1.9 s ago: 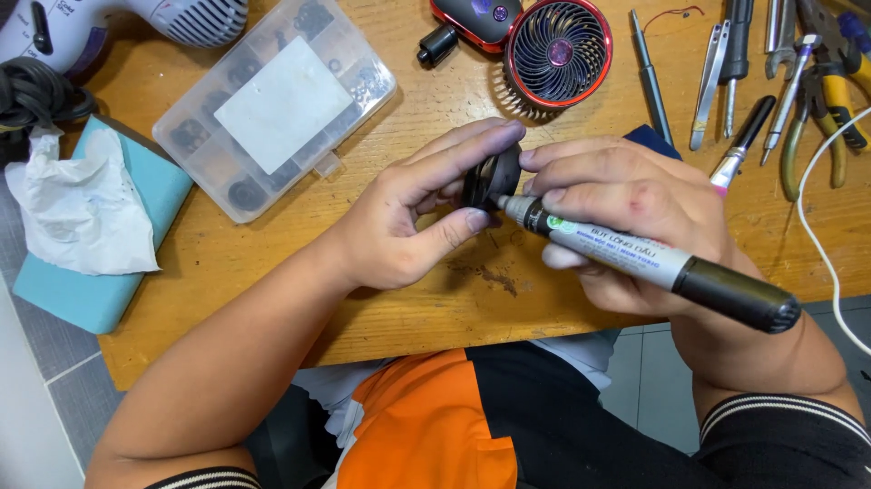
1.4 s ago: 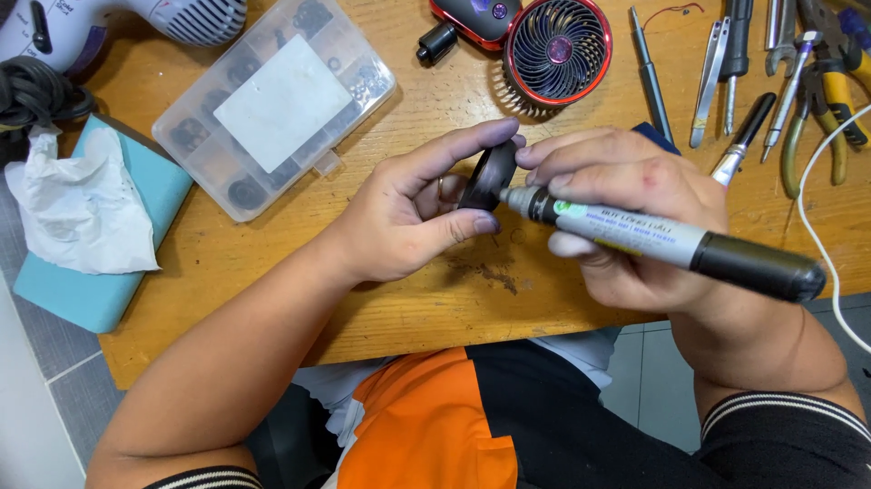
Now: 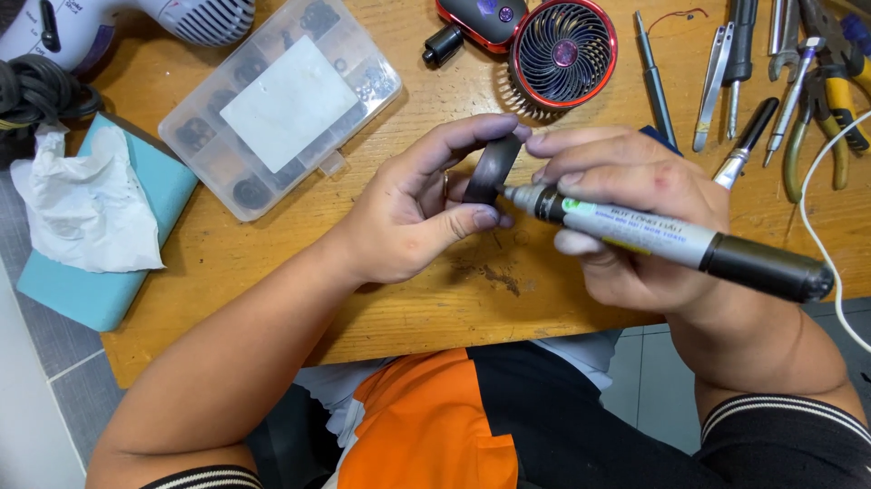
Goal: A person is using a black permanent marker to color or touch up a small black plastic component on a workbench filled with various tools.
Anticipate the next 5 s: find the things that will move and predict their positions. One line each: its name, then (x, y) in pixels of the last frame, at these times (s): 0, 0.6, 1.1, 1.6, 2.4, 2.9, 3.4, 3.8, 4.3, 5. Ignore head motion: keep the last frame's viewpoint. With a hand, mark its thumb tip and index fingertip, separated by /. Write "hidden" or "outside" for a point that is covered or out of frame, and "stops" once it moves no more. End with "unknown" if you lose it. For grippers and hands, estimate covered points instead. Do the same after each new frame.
black permanent marker: (667, 240) (668, 238) (625, 211) (630, 225) (622, 241) (629, 232) (625, 219) (627, 225) (631, 235) (652, 224)
left hand: (498, 215)/(510, 126) (497, 221)/(509, 117) (485, 204)/(505, 113) (481, 200)/(504, 112) (481, 196)/(505, 115) (485, 197)/(508, 114) (480, 193)/(498, 105) (481, 198)/(502, 113) (485, 205)/(506, 122) (485, 203)/(508, 116)
right hand: (561, 243)/(568, 189) (566, 235)/(574, 183) (546, 211)/(548, 163) (545, 231)/(550, 183) (538, 239)/(539, 192) (542, 232)/(546, 188) (545, 228)/(541, 178) (550, 228)/(548, 182) (546, 239)/(543, 189) (560, 236)/(560, 180)

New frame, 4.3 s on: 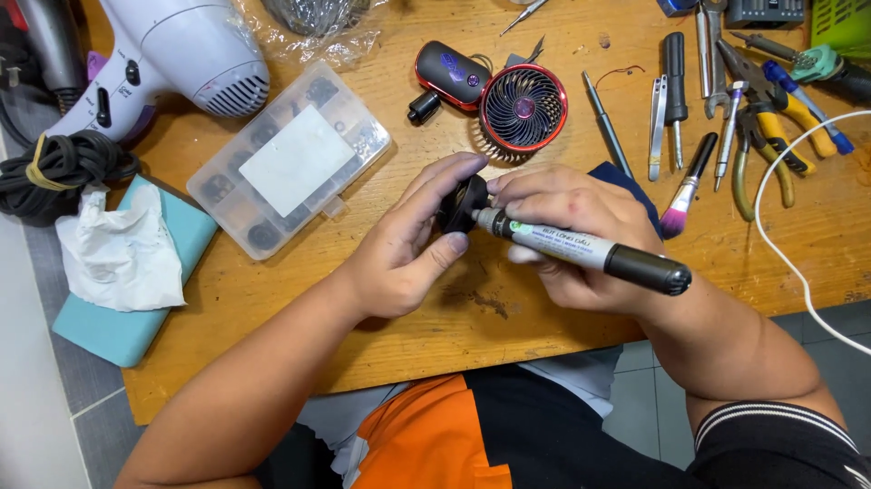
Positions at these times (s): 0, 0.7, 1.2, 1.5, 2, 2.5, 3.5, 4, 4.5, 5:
black permanent marker: (581, 249) (598, 238) (603, 235) (609, 224) (602, 259) (637, 223) (623, 231) (617, 258) (613, 260) (618, 255)
left hand: (464, 233)/(477, 163) (463, 231)/(479, 159) (467, 232)/(481, 160) (471, 235)/(482, 164) (475, 243)/(479, 170) (474, 242)/(473, 180) (454, 249)/(480, 169) (470, 245)/(481, 166) stops
right hand: (512, 256)/(507, 215) (525, 254)/(521, 207) (530, 246)/(532, 202) (533, 236)/(533, 191) (525, 264)/(530, 221) (558, 232)/(544, 195) (554, 250)/(544, 198) (532, 252)/(539, 212) stops

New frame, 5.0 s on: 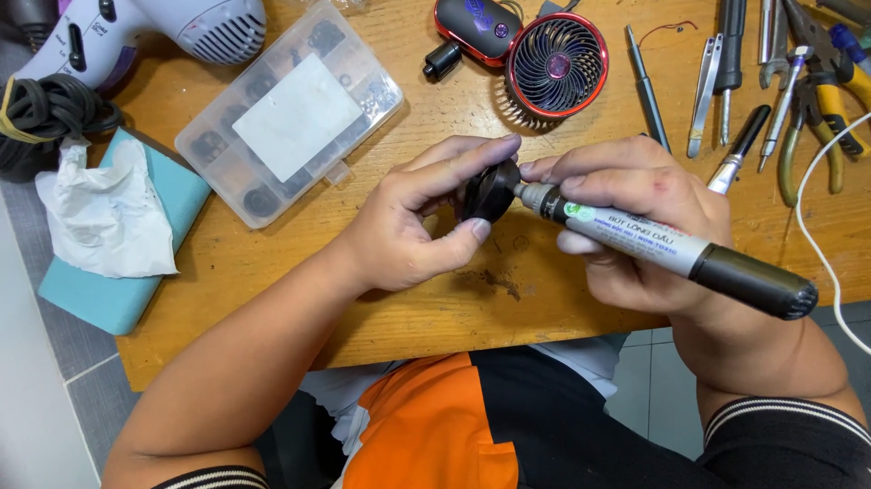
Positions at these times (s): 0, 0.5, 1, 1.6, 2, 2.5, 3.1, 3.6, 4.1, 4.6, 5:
black permanent marker: (666, 247) (664, 249) (656, 253) (646, 249) (640, 249) (666, 234) (662, 252) (655, 267) (642, 281) (626, 287) (688, 213)
left hand: (486, 223)/(513, 142) (484, 223)/(513, 144) (489, 219)/(511, 136) (485, 220)/(506, 132) (484, 212)/(498, 136) (486, 221)/(503, 128) (483, 219)/(499, 126) stops
right hand: (558, 241)/(570, 194) (560, 241)/(570, 196) (551, 248)/(562, 202) (551, 240)/(564, 192) (551, 250)/(552, 202) (566, 231)/(571, 186) (564, 253)/(568, 204) (556, 263)/(562, 216) (558, 270)/(574, 216) (540, 269)/(569, 222) (577, 214)/(594, 173)

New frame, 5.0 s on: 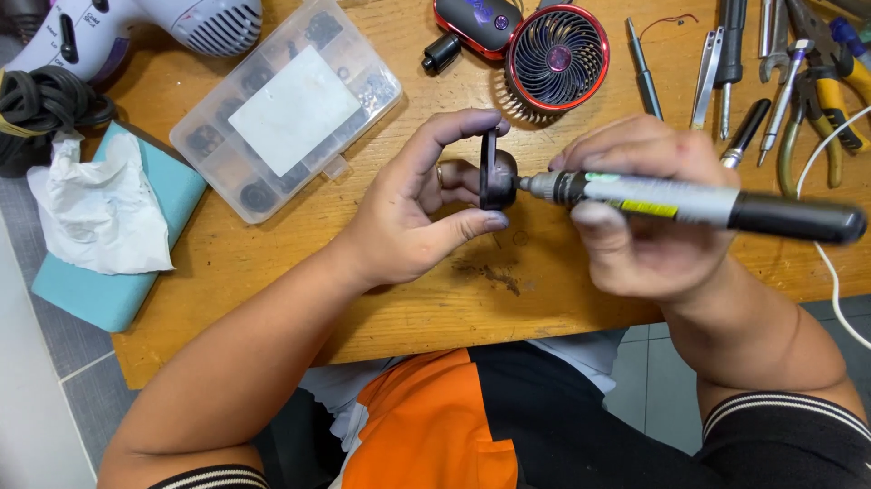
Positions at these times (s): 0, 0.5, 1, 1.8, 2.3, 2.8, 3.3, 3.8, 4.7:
black permanent marker: (690, 205) (642, 102) (682, 129) (686, 213) (659, 244) (668, 234) (658, 255) (654, 238) (660, 240)
right hand: (578, 208)/(595, 166) (594, 125)/(584, 148) (597, 158)/(593, 148) (568, 227)/(583, 185) (560, 245)/(567, 191) (576, 239)/(568, 180) (565, 244)/(574, 194) (569, 239)/(567, 189) (555, 232)/(570, 194)

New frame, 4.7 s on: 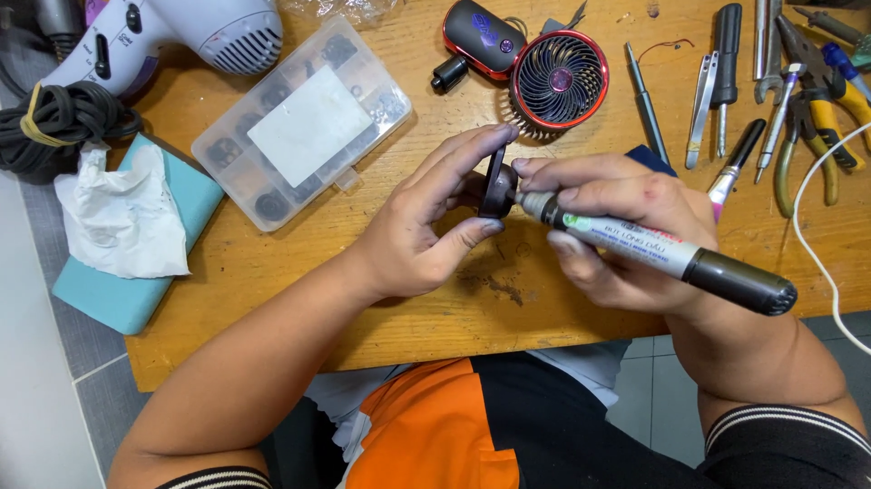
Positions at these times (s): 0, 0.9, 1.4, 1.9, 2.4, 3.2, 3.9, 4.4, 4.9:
black permanent marker: (655, 250) (632, 236) (618, 253) (608, 280) (664, 317) (616, 256) (668, 225) (660, 219) (592, 247)
black cup-shaped plastic part: (498, 186) (492, 195) (489, 196) (493, 195) (482, 187) (473, 173) (471, 202) (466, 205) (481, 203)
left hand: (494, 219)/(503, 134) (467, 195)/(508, 140) (466, 187)/(513, 147) (468, 178)/(522, 163) (446, 156)/(512, 151) (442, 170)/(486, 118) (440, 157)/(521, 168) (445, 156)/(517, 184) (457, 168)/(515, 175)
right hand: (555, 242)/(570, 206) (543, 234)/(555, 184) (528, 244)/(544, 205) (521, 267)/(527, 236) (552, 305)/(552, 260) (523, 246)/(542, 208) (568, 217)/(588, 172) (557, 233)/(571, 182) (514, 232)/(524, 198)

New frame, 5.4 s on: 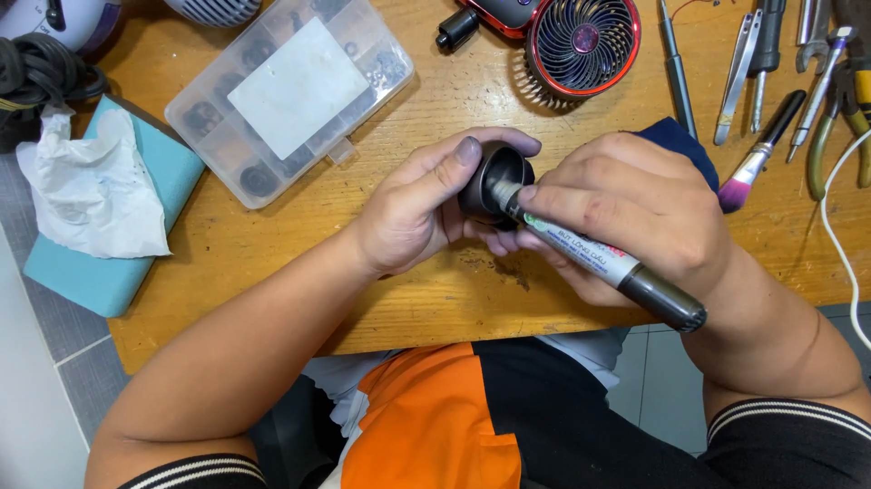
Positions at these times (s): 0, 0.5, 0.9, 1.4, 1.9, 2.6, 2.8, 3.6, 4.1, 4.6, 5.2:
black permanent marker: (597, 257) (611, 230) (610, 192) (600, 201) (587, 220) (565, 232) (587, 204) (594, 210) (578, 222) (560, 230) (585, 219)
black cup-shaped plastic part: (495, 183) (494, 186) (487, 177) (489, 173) (487, 169) (488, 169) (485, 168) (492, 165) (493, 163) (484, 159) (494, 171)
left hand: (474, 149)/(530, 149) (477, 148)/(532, 158) (469, 131)/(530, 151) (469, 131)/(524, 142) (465, 131)/(519, 139) (458, 130)/(519, 134) (459, 129)/(521, 131) (466, 132)/(530, 131) (464, 133)/(525, 131) (453, 126)/(516, 128) (470, 140)/(530, 143)
right hand: (515, 231)/(521, 201) (518, 222)/(527, 187) (526, 189)/(533, 153) (519, 195)/(528, 162) (507, 211)/(513, 176) (507, 205)/(494, 175) (513, 190)/(517, 156) (512, 204)/(516, 170) (499, 220)/(506, 181) (486, 225)/(493, 187) (519, 235)/(498, 200)

